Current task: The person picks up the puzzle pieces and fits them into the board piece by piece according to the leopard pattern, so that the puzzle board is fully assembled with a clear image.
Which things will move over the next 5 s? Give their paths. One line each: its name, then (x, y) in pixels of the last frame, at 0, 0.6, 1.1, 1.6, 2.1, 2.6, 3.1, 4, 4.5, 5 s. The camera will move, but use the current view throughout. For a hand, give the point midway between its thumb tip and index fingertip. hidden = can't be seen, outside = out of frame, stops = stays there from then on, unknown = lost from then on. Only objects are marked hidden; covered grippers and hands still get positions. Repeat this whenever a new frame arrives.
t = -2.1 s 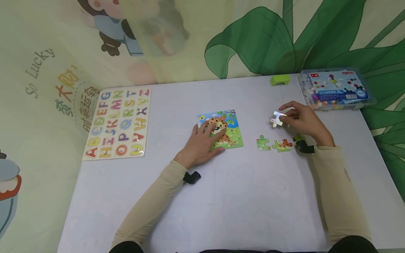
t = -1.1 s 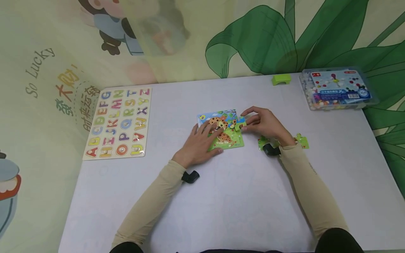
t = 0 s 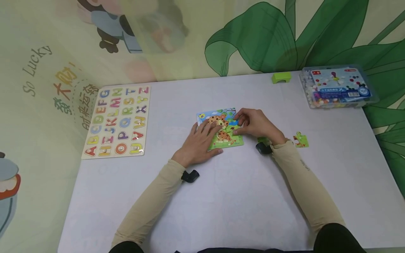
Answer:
green grass corner jigsaw piece: (261, 140) (261, 140) (261, 140) (261, 140) (264, 143) (263, 146) (262, 147) (214, 142) (208, 142) (209, 143)
left hand: (221, 138) (222, 137) (222, 136) (220, 135) (218, 134) (206, 136) unknown
right hand: (234, 126) (234, 123) (235, 123) (262, 131) (267, 146) (266, 147) (264, 148) (218, 142) (211, 143) (212, 142)

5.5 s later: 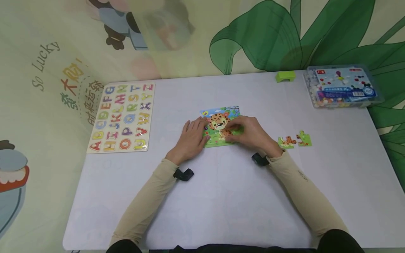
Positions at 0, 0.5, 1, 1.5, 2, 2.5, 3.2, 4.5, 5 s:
jigsaw piece with leopard body: (287, 143) (287, 143) (287, 143) (287, 143) (287, 143) (287, 143) (269, 138) (225, 135) (224, 137)
left hand: (208, 129) (211, 135) (212, 135) (213, 136) (212, 136) (213, 137) (213, 135) (215, 135) (216, 137)
right hand: (225, 134) (244, 131) (257, 130) (264, 128) (290, 136) (288, 144) (272, 138) (227, 137) (227, 137)

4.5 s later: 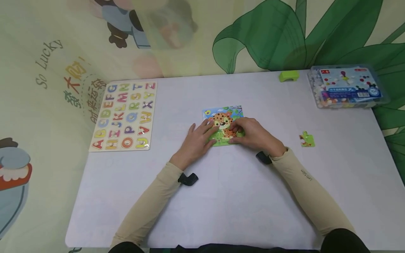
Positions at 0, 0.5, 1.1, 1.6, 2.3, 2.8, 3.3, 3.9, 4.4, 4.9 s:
green jigsaw piece with leopard tail: (308, 140) (308, 140) (308, 140) (308, 140) (309, 140) (306, 144) (306, 143) (300, 141) (300, 141) (266, 133)
left hand: (217, 135) (218, 137) (218, 137) (221, 138) (224, 140) stops
right hand: (229, 137) (229, 136) (229, 136) (295, 134) (307, 141) (308, 146) (307, 146) (302, 145) (301, 143) (268, 135)

